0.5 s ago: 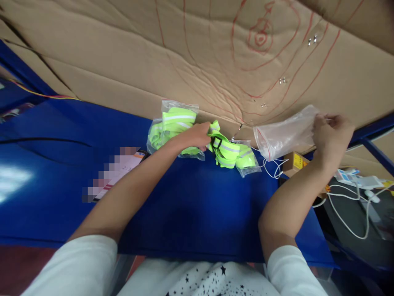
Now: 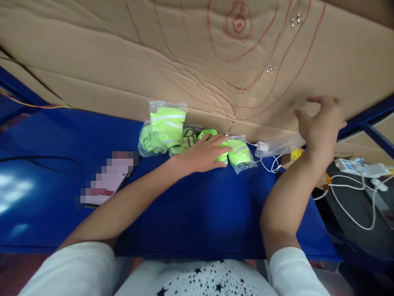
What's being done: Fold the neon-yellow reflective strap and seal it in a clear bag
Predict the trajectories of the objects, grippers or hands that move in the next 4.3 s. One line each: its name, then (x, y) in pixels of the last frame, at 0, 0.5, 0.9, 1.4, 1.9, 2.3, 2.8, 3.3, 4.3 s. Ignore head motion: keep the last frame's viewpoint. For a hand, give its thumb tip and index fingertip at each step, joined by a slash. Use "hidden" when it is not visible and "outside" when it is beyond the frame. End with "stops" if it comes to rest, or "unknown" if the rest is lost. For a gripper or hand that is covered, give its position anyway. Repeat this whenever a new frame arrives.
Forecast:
neon-yellow reflective strap: (239, 154) (240, 154) (233, 152) (232, 158) (234, 155) (233, 151) (237, 120) (258, 106) (234, 165)
clear zip bag: (241, 155) (241, 157) (233, 149) (232, 151) (233, 147) (233, 145) (229, 114) (261, 103) (279, 152)
left hand: (223, 160)/(230, 150) (221, 146)/(224, 141) (230, 144)/(226, 144) (236, 151)/(232, 152) (230, 145)/(231, 149) (217, 132)/(218, 136) (203, 109)/(208, 109) (207, 112)/(204, 111) (234, 200)/(238, 194)
right hand: (295, 114)/(307, 100) (236, 150)/(240, 141) (235, 150)/(224, 131) (224, 144)/(233, 152) (230, 142)/(235, 146) (245, 140)/(251, 143) (247, 116)/(238, 129) (277, 89)/(277, 90) (306, 130)/(313, 122)

